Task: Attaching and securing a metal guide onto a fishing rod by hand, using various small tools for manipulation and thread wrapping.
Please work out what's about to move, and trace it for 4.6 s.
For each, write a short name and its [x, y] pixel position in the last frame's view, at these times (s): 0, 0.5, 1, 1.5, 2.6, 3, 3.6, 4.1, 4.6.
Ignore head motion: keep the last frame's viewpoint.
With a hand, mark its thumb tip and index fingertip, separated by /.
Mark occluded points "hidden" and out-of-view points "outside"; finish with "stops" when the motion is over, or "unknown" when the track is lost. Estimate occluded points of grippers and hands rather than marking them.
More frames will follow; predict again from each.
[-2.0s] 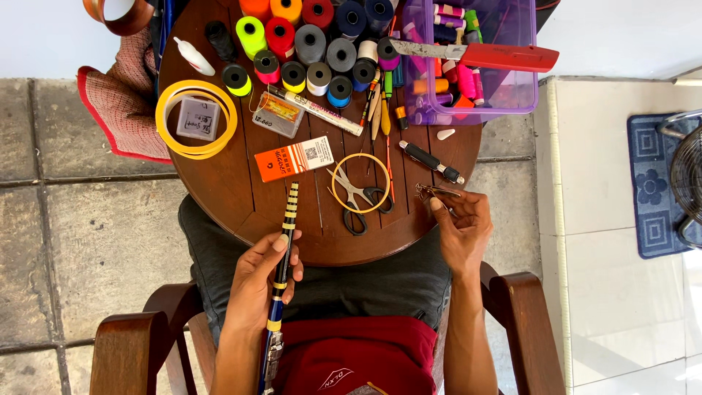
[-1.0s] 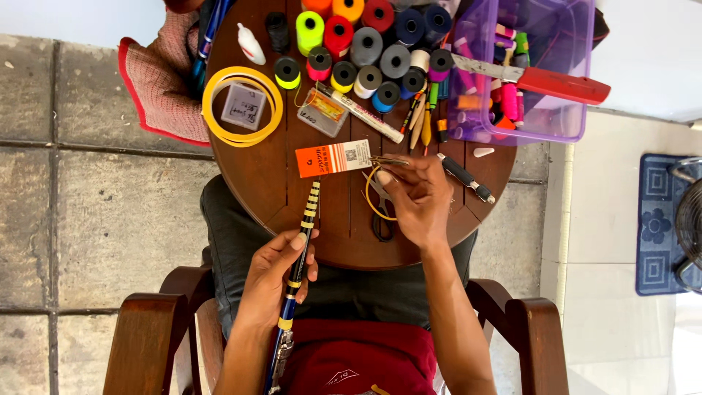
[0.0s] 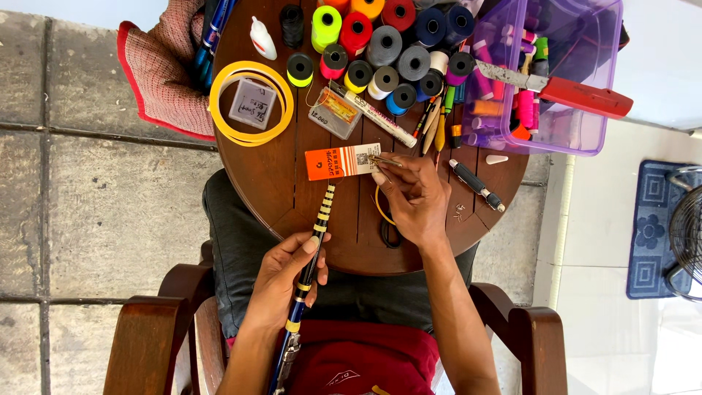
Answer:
blue telescopic fishing rod with yellow bands: [303, 289] [306, 289] [325, 299] [335, 307] [338, 304] [338, 303] [338, 304] [338, 304] [333, 308]
small metal clipper-style gripping tool: [391, 162] [397, 169] [397, 250] [394, 264] [393, 265] [391, 266] [415, 254] [526, 231] [501, 228]
tiny metal line guide: [367, 158] [374, 163] [368, 243] [368, 255] [367, 253] [362, 250] hidden hidden hidden
left hand: [315, 243]/[330, 237] [319, 244]/[335, 233] [348, 259]/[351, 244] [355, 264]/[365, 258] [357, 260]/[368, 257] [357, 258]/[366, 259] [357, 258]/[365, 263] [362, 265]/[370, 248] [356, 270]/[362, 243]
right hand: [375, 178]/[394, 166] [382, 184]/[402, 172] [389, 273]/[412, 254] [388, 280]/[407, 263] [386, 279]/[405, 263] [381, 280]/[403, 266] [402, 272]/[424, 251] [538, 234]/[518, 229] [506, 231]/[529, 219]

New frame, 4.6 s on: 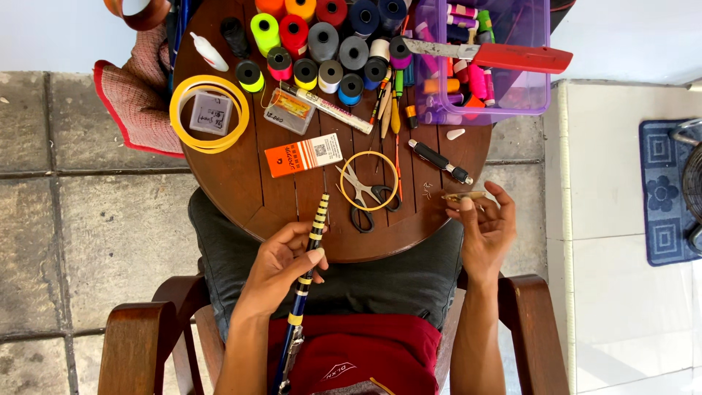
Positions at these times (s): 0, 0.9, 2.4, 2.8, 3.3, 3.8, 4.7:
blue telescopic fishing rod with yellow bands: [302, 292] [292, 287] [289, 288] [287, 289] [275, 291] stops
small metal clipper-style gripping tool: [464, 197] [454, 199] [453, 195] [451, 194] [359, 155] [340, 146] [341, 147]
tiny metal line guide: hidden hidden [428, 194] [426, 192] [335, 157] [320, 148] [322, 148]
left hand: [320, 254]/[325, 228] [295, 225]/[314, 217] [294, 226]/[313, 218] [291, 226]/[310, 219] [277, 228]/[296, 222] stops
right hand: [468, 199]/[490, 184] [444, 207]/[463, 190] [447, 206]/[461, 190] [448, 204]/[464, 189] [352, 169]/[360, 148] [331, 158]/[338, 141] [331, 159]/[336, 143]

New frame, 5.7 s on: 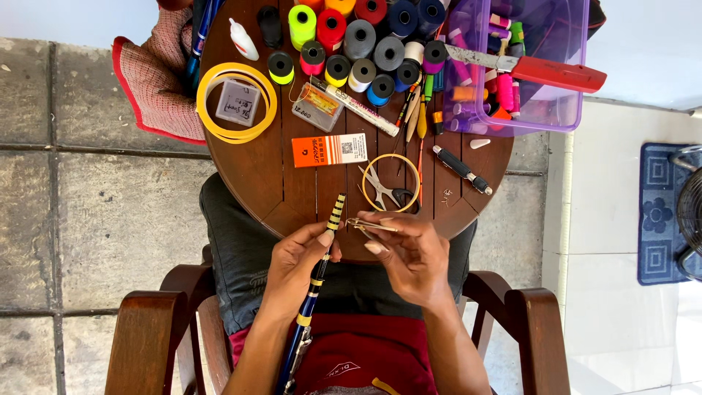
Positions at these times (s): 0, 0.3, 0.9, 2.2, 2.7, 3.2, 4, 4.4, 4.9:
small metal clipper-style gripping tool: [374, 226] [366, 232] [366, 230] [365, 230] [414, 217] [494, 209] [476, 210] stops
left hand: [329, 235]/[341, 224] [335, 239]/[344, 227] [339, 238]/[346, 224] [338, 232]/[348, 221] [337, 235]/[346, 223] [346, 238]/[351, 223] stops
right hand: [368, 243]/[381, 223] [360, 246]/[374, 227] [359, 245]/[374, 225] [358, 243]/[371, 226] [407, 237]/[427, 211] [501, 209]/[505, 200] [464, 220]/[483, 204] stops

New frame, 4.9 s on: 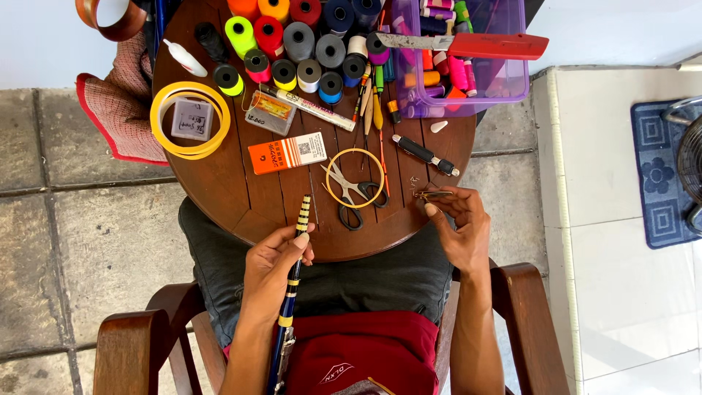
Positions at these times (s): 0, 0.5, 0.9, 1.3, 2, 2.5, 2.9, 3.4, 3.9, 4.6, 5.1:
blue telescopic fishing rod with yellow bands: [291, 293] [290, 294] [291, 294] [290, 294] [275, 297] [264, 300] [267, 299] [270, 299] [278, 304] [288, 300] [291, 302]
small metal clipper-style gripping tool: [438, 194] [438, 192] [437, 191] [436, 191] [356, 158] [318, 140] [317, 142] [316, 143] [331, 158] [363, 206] [351, 227]
tiny metal line guide: hidden hidden [414, 192] [413, 192] [332, 160] [300, 144] [298, 145] [298, 145] [309, 159] [336, 204] [324, 225]
left hand: [305, 240]/[312, 228] [304, 240]/[311, 226] [305, 241]/[311, 226] [304, 241]/[310, 227] [288, 243]/[294, 230] [276, 244]/[283, 229] [280, 243]/[286, 228] [285, 243]/[290, 228] [298, 259]/[300, 234] [287, 235]/[312, 224] [299, 235]/[317, 221]
right hand: [427, 207]/[442, 188] [430, 204]/[444, 183] [430, 203]/[442, 182] [430, 202]/[441, 184] [347, 170]/[356, 149] [311, 153]/[317, 134] [312, 156]/[314, 137] [312, 157]/[314, 139] [330, 173]/[334, 150] [357, 225]/[369, 203] [345, 246]/[358, 221]

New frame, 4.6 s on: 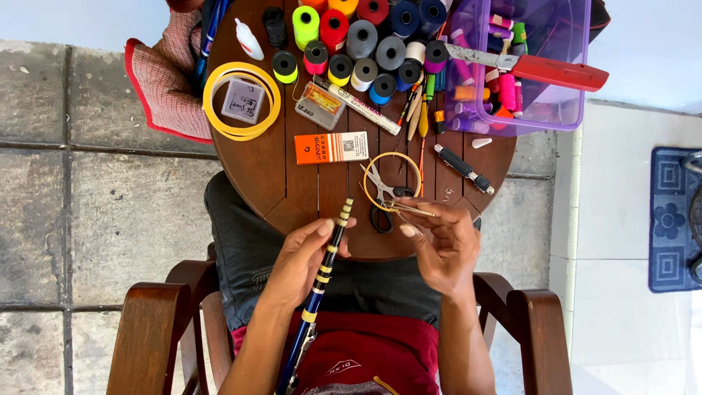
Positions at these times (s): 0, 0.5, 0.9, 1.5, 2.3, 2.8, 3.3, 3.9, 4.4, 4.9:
blue telescopic fishing rod with yellow bands: [318, 292] [322, 294] [328, 301] [327, 303] [327, 303] [326, 304] [324, 303] [322, 300] stops
small metal clipper-style gripping tool: [412, 210] [397, 229] [390, 240] [382, 246] [378, 247] [377, 246] [375, 246] [492, 201] [478, 193] [474, 196]
tiny metal line guide: [384, 204] [369, 223] [362, 233] [357, 237] [354, 236] [353, 236] [352, 235] hidden hidden hidden
left hand: [326, 228]/[349, 220] [339, 229]/[354, 218] [352, 246]/[363, 232] [357, 247]/[364, 229] [352, 247]/[361, 230] [352, 245]/[361, 231] [348, 245]/[359, 233] [350, 249]/[354, 230] [346, 245]/[350, 227] [346, 246]/[348, 229]
right hand: [403, 228]/[420, 208] [388, 246]/[406, 224] [384, 255]/[401, 237] [372, 258]/[389, 243] [367, 259]/[382, 246] [364, 259]/[381, 246] [363, 260]/[382, 244] [489, 210]/[516, 191] [467, 199]/[488, 186] [465, 204]/[484, 191]

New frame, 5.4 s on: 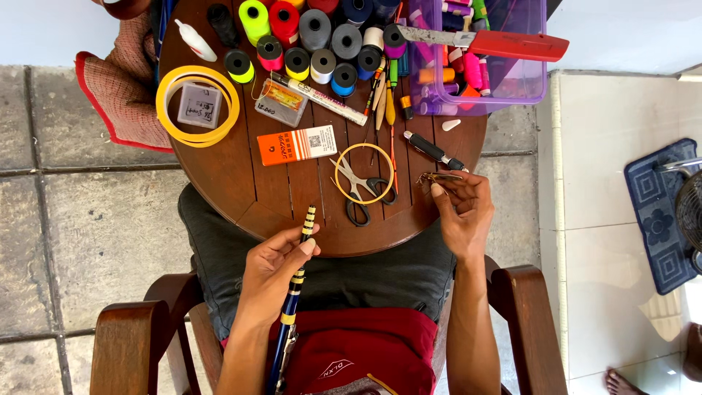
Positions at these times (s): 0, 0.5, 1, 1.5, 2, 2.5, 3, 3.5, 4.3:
blue telescopic fishing rod with yellow bands: [293, 298] [283, 295] [281, 297] [273, 298] [266, 301] [267, 300] [269, 300] [270, 303] [282, 305]
small metal clipper-style gripping tool: [444, 178] [443, 177] [444, 178] [371, 150] [328, 140] [326, 140] [327, 140] [331, 146] [329, 225]
tiny metal line guide: [421, 179] [421, 179] [420, 176] [346, 150] [308, 143] [307, 143] [308, 142] [309, 146] [301, 223]
left hand: [311, 246]/[316, 227] [302, 239]/[302, 219] [299, 239]/[296, 215] [292, 249]/[288, 207] [270, 228]/[281, 211] [274, 228]/[284, 211] [275, 229]/[285, 212] [281, 232]/[290, 218] [302, 236]/[311, 219]
right hand: [436, 187]/[452, 175] [435, 185]/[453, 172] [435, 185]/[452, 174] [360, 164]/[373, 144] [322, 155]/[330, 135] [322, 155]/[327, 137] [322, 157]/[327, 138] [330, 161]/[332, 140] [321, 242]/[334, 225]

